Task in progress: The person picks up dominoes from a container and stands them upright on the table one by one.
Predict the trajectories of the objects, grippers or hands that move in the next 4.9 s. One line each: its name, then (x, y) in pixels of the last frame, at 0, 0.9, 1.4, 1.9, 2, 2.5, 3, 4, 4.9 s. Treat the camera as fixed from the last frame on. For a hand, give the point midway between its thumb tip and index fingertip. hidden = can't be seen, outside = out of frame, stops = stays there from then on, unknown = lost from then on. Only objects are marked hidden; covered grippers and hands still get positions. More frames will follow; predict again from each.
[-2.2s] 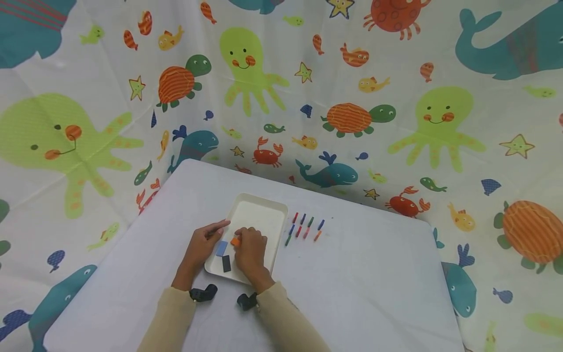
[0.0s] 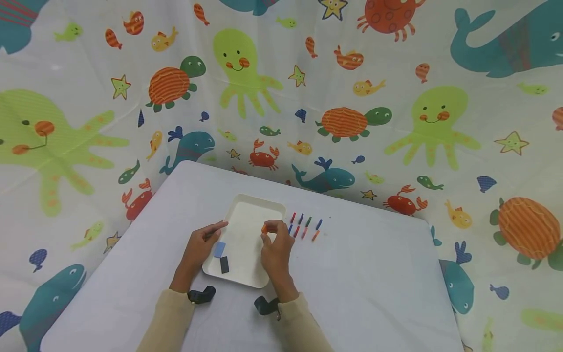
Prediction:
orange domino: (265, 229) (288, 228) (294, 232) (293, 237) (293, 236) (292, 239) (293, 239) hidden (290, 230)
right hand: (258, 229) (282, 227) (289, 232) (290, 237) (290, 237) (290, 240) (289, 240) (289, 238) (278, 237)

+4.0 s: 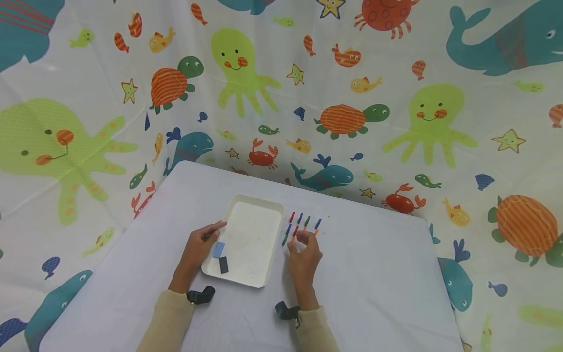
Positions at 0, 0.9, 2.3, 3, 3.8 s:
black domino: (223, 264) (223, 264) (223, 264) (223, 264) (242, 237)
left hand: (216, 230) (216, 229) (216, 229) (222, 216) (227, 214)
right hand: (289, 239) (277, 238) (236, 250) (225, 239) (231, 240)

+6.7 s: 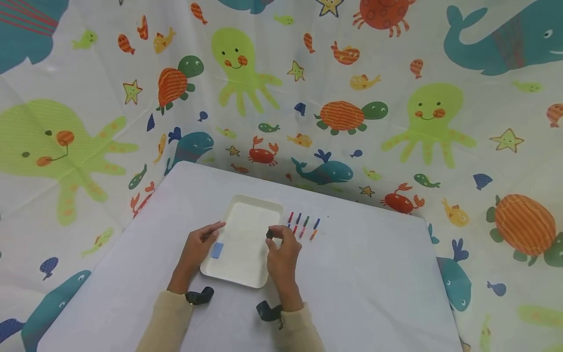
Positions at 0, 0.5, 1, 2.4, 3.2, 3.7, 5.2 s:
black domino: (270, 235) (283, 232) (294, 230) (301, 240) (300, 243) (297, 234) (297, 234)
left hand: (215, 229) (214, 229) (217, 228) (217, 226) (216, 229) (217, 223) (222, 215)
right hand: (264, 234) (278, 231) (290, 229) (297, 240) (296, 242) (291, 229) (248, 221)

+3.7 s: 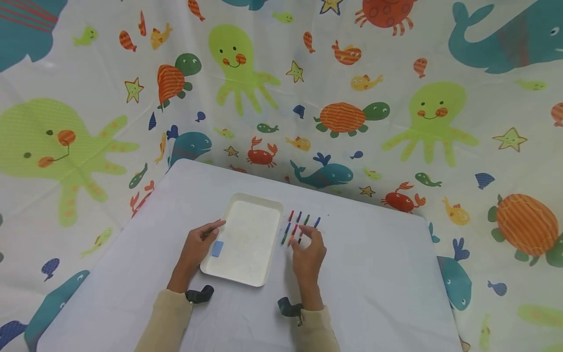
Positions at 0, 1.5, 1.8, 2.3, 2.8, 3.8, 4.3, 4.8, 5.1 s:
light blue domino: (217, 248) (217, 248) (217, 248) (217, 248) (217, 248) (225, 241) (228, 240) (230, 240) (235, 234)
right hand: (292, 233) (247, 224) (234, 229) (223, 232) (218, 235) (225, 237) (222, 241) (225, 241) (230, 236)

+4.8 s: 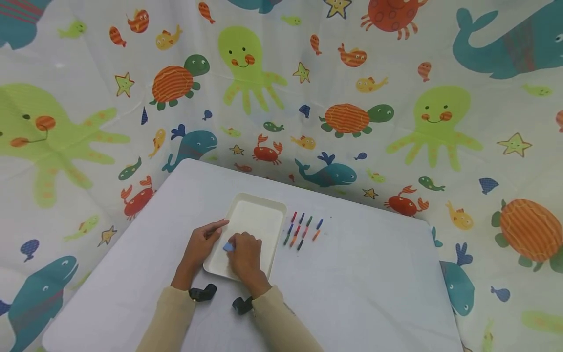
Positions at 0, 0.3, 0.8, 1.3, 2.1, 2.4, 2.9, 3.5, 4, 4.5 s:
light blue domino: (229, 247) (234, 242) (246, 235) (259, 230) (291, 227) (301, 228) (309, 231) (310, 244) stops
right hand: (223, 248) (229, 242) (239, 235) (253, 231) (288, 227) (298, 228) (306, 231) (306, 247) stops

